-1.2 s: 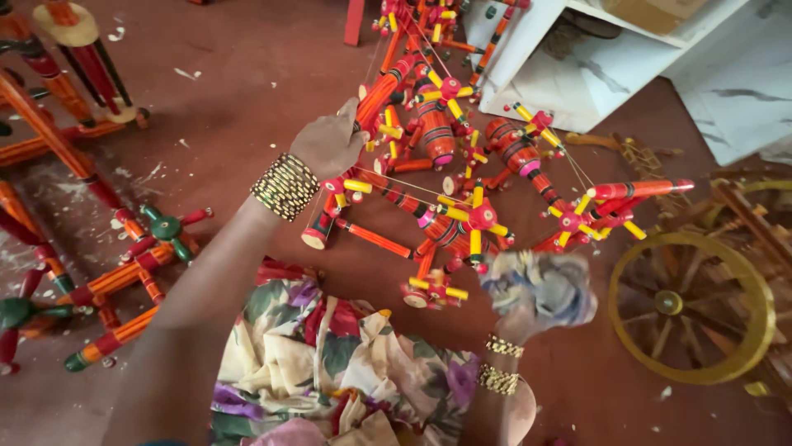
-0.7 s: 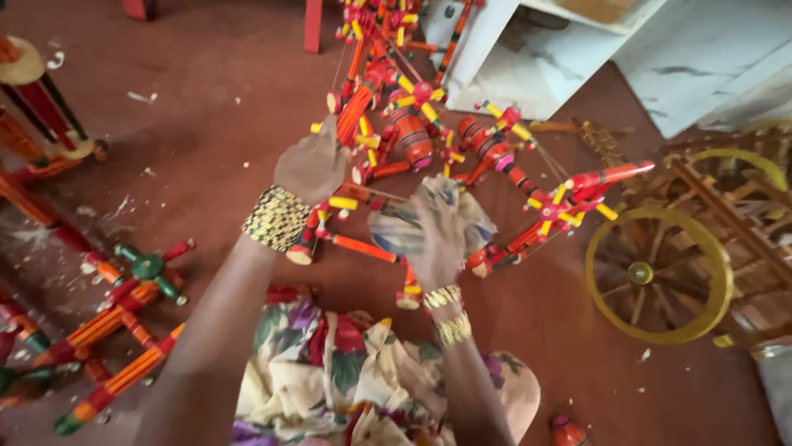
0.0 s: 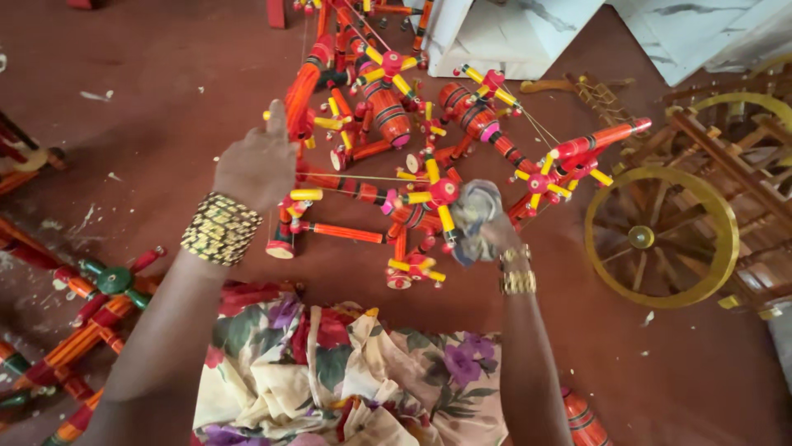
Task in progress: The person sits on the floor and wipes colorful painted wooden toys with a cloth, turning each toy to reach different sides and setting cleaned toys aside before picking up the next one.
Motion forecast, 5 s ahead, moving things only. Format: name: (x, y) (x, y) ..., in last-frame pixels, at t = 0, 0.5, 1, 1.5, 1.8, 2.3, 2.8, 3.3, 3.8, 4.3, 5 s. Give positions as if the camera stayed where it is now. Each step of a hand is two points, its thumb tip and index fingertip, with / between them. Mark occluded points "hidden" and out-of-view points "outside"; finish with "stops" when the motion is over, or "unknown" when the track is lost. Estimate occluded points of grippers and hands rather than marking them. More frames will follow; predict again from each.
grey-blue wiping cloth: (476, 221) (445, 262) (404, 272) (343, 207) (361, 211) (356, 238) (330, 232) (357, 291) (445, 288) (378, 229) (441, 286)
red-orange wooden toy walker with yellow spinners: (349, 188) (342, 190) (341, 200) (344, 181) (336, 174) (352, 180) (330, 167) (350, 192) (292, 186) (287, 166) (292, 190)
left hand: (295, 144)/(271, 101) (283, 138)/(260, 99) (290, 157)/(267, 97) (285, 155)/(268, 102) (288, 151)/(271, 99) (297, 155)/(280, 101) (289, 144)/(267, 95) (309, 148)/(289, 102) (234, 150)/(197, 84) (233, 133)/(208, 80) (336, 220)/(352, 197)
right hand: (452, 218)/(462, 192) (436, 272)/(444, 244) (398, 289)/(411, 259) (287, 196)/(296, 146) (343, 216)/(360, 165) (348, 246)/(356, 211) (306, 226)/(304, 202) (346, 278)/(354, 259) (436, 282)/(447, 256) (391, 249)/(390, 222) (445, 281)/(450, 253)

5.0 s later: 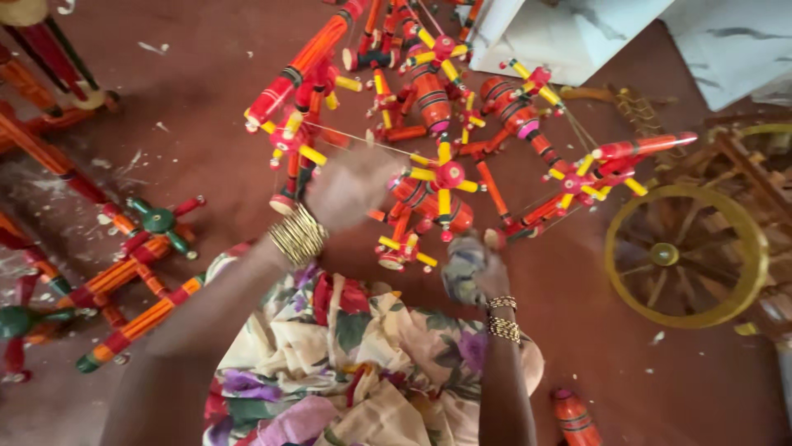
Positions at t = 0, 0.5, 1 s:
grey-blue wiping cloth: (464, 269) (456, 211) (453, 243)
left hand: (383, 184)/(402, 163) (419, 213)/(429, 155) (422, 216)/(426, 157)
right hand: (469, 264)/(477, 239) (441, 219)/(471, 173) (450, 250)/(448, 223)

